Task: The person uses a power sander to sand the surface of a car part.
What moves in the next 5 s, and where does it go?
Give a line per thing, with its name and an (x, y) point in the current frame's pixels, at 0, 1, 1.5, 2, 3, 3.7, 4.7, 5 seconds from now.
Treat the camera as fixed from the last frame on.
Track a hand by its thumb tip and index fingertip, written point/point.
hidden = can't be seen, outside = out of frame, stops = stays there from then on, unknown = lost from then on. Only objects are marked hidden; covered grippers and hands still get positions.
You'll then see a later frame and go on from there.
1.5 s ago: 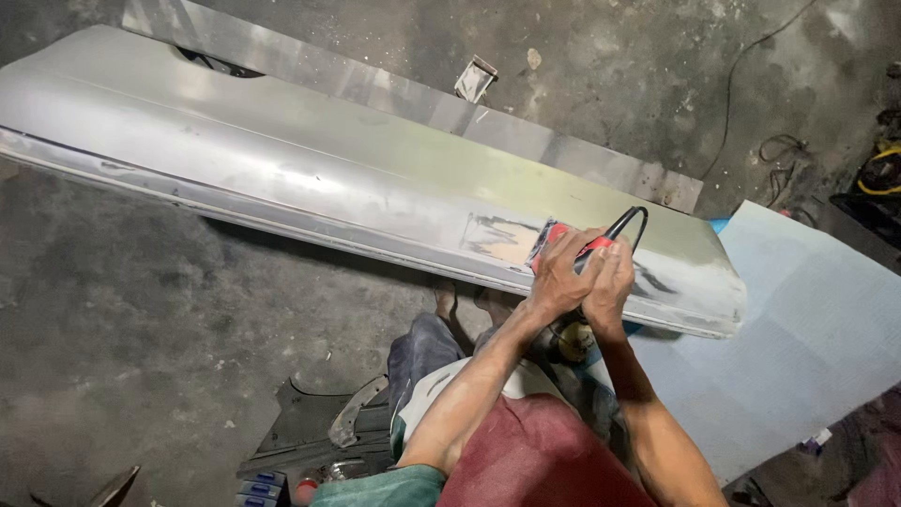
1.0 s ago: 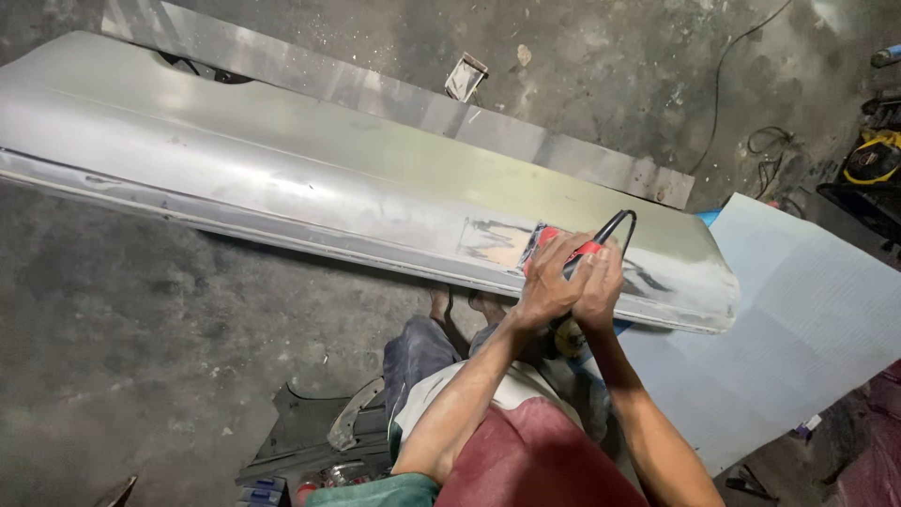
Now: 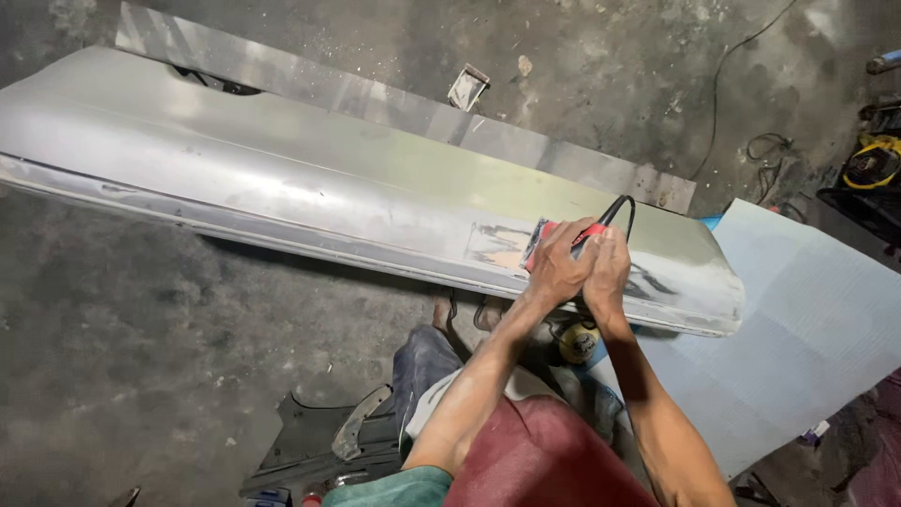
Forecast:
red and black corded power sander: (569, 249) (532, 230) (578, 254) (587, 251) (576, 247) (583, 249) (597, 254) (566, 243)
left hand: (599, 240)/(596, 220) (543, 206)/(540, 188) (598, 241)/(596, 221) (615, 246)/(614, 226) (597, 244)/(599, 225) (608, 245)/(608, 225) (606, 238)/(603, 221) (574, 224)/(571, 207)
right hand: (609, 234)/(595, 239) (555, 197)/(546, 196) (608, 234)/(596, 223) (628, 236)/(615, 226) (613, 237)/(600, 225) (625, 238)/(612, 229) (626, 229)/(609, 222) (592, 214)/(577, 208)

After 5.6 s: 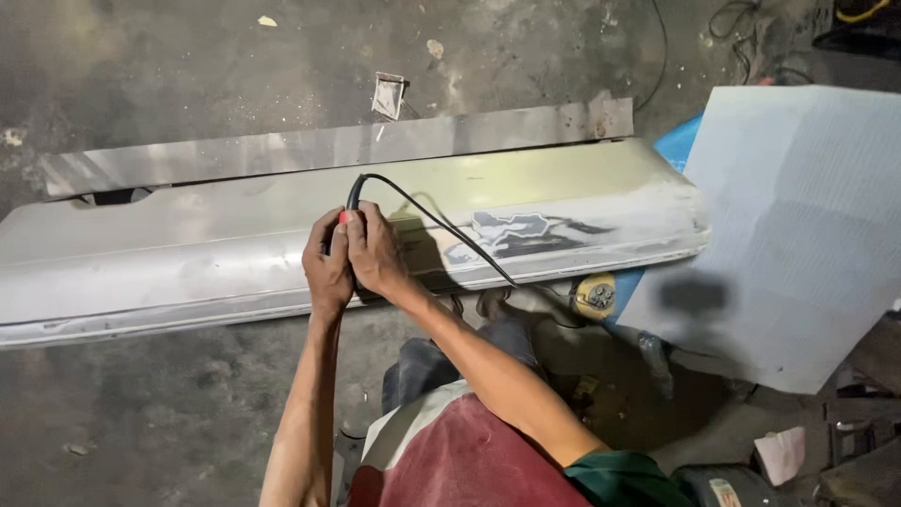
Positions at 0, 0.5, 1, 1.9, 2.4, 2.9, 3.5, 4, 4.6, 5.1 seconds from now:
red and black corded power sander: (351, 246) (425, 231) (527, 212) (459, 223) (379, 237) (372, 235) (469, 216) (449, 216) (381, 214) (459, 198)
left hand: (339, 224)/(340, 208) (422, 207)/(418, 192) (531, 189)/(523, 174) (458, 202)/(452, 185) (371, 217)/(368, 200) (364, 213)/(361, 197) (470, 195)/(464, 179) (445, 195)/(441, 180) (373, 192)/(371, 179) (458, 178)/(451, 162)
right hand: (350, 214)/(351, 214) (429, 200)/(422, 199) (535, 182)/(524, 181) (466, 190)/(459, 190) (383, 203)/(377, 205) (374, 202)/(371, 203) (479, 183)/(469, 181) (457, 180)/(448, 186) (381, 181)/(378, 188) (466, 166)/(457, 170)

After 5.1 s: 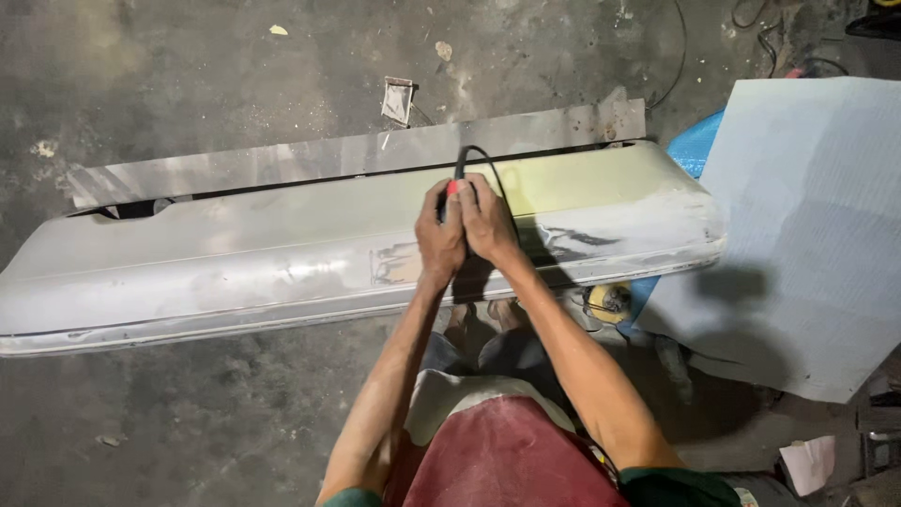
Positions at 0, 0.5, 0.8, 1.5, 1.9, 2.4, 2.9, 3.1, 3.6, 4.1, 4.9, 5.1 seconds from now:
red and black corded power sander: (456, 215) (490, 220) (450, 226) (488, 209) (440, 202) (425, 217) (509, 211) (502, 231) (497, 221) (461, 209) (438, 217) (458, 219)
left hand: (455, 195)/(449, 178) (489, 200)/(484, 185) (447, 210)/(442, 192) (486, 185)/(482, 171) (437, 177)/(434, 166) (419, 199)/(413, 180) (522, 200)/(520, 182) (515, 220)/(509, 201) (507, 197)/(498, 182) (458, 186)/(453, 172) (432, 193)/(429, 179) (455, 194)/(451, 180)
right hand: (461, 185)/(453, 187) (495, 188)/(489, 193) (453, 196)/(447, 196) (495, 177)/(494, 188) (443, 169)/(441, 180) (419, 183)/(417, 189) (534, 183)/(526, 194) (529, 205)/(520, 220) (516, 187)/(513, 200) (467, 173)/(466, 183) (441, 179)/(438, 189) (464, 182)/(460, 188)

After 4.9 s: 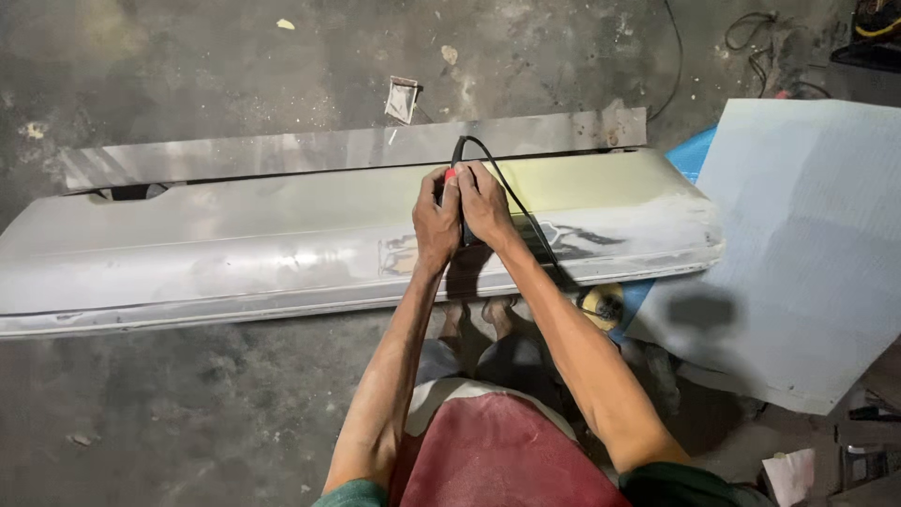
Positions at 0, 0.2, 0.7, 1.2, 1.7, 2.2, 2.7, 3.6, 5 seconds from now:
red and black corded power sander: (455, 204) (475, 208) (521, 238) (442, 227) (439, 218) (493, 226) (427, 228) (517, 213) (407, 199)
left hand: (452, 179)/(448, 167) (474, 182)/(470, 169) (532, 219)/(522, 201) (439, 205)/(434, 189) (433, 193)/(428, 179) (496, 203)/(490, 188) (423, 206)/(417, 189) (520, 188)/(511, 173) (393, 159)/(395, 157)
right hand: (461, 166)/(455, 178) (484, 170)/(477, 178) (538, 204)/(530, 216) (447, 188)/(443, 195) (443, 178)/(437, 188) (503, 192)/(497, 198) (430, 191)/(425, 198) (527, 177)/(516, 180) (398, 150)/(399, 167)

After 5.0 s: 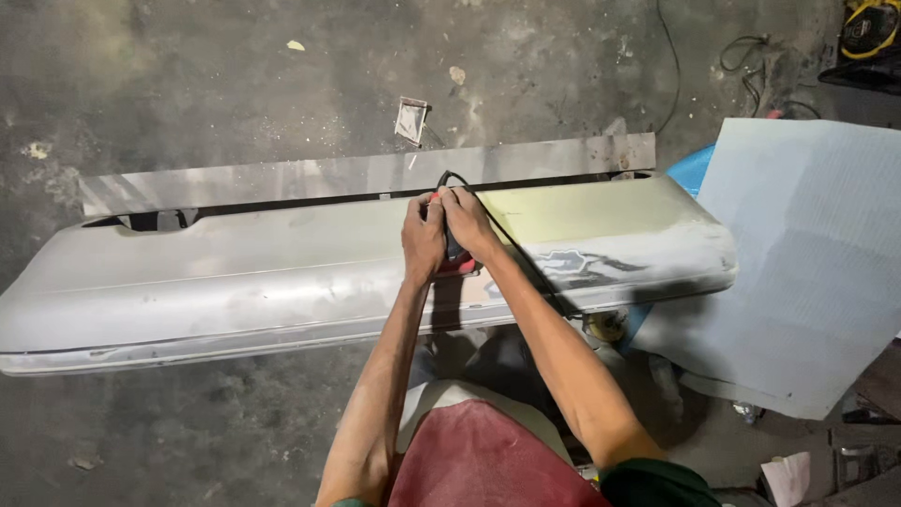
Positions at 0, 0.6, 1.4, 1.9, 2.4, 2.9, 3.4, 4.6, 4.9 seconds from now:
red and black corded power sander: (448, 234) (549, 220) (452, 229) (477, 242) (527, 254) (450, 251) (496, 232) (460, 235) (512, 228)
left hand: (436, 197)/(434, 193) (547, 182)/(538, 180) (447, 192)/(446, 189) (477, 214)/(474, 202) (529, 234)/(518, 217) (445, 229)/(439, 215) (492, 203)/(487, 192) (455, 208)/(449, 197) (510, 198)/(504, 189)
right hand: (442, 189)/(439, 203) (554, 177)/(540, 187) (455, 186)/(451, 198) (483, 203)/(473, 209) (533, 222)/(527, 229) (451, 216)/(447, 222) (501, 194)/(492, 198) (464, 201)/(458, 209) (518, 192)/(510, 202)

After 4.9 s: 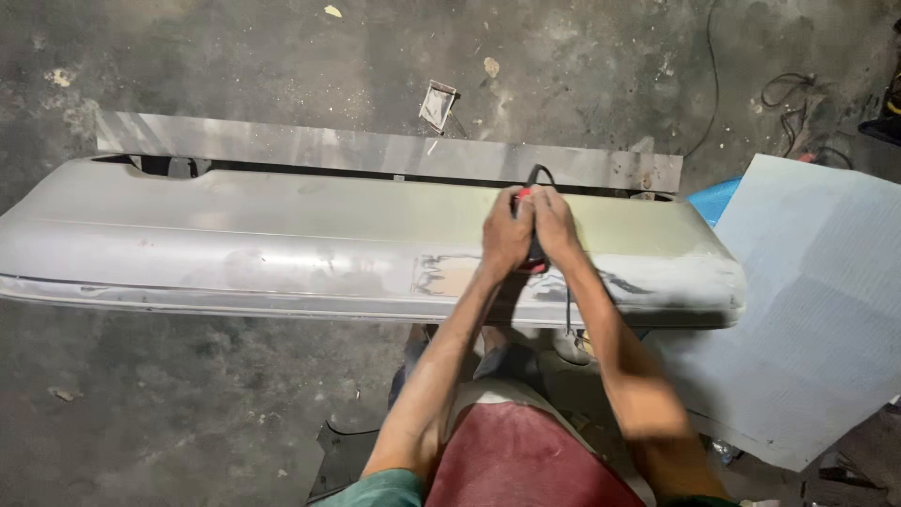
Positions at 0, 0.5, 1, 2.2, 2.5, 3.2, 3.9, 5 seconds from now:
red and black corded power sander: (527, 230) (464, 232) (496, 282) (499, 276) (496, 268) (485, 284) (450, 296) (538, 300)
left hand: (529, 198)/(525, 188) (458, 201)/(457, 190) (499, 265)/(495, 244) (518, 238)/(507, 244) (515, 217)/(495, 220) (514, 249)/(498, 253) (482, 268)/(457, 276) (571, 265)/(544, 271)
right hand: (538, 193)/(528, 202) (469, 193)/(464, 198) (507, 254)/(496, 246) (507, 273)/(514, 236) (482, 291)/(519, 245) (486, 306)/(507, 272) (419, 296)/(469, 262) (522, 291)/(564, 271)

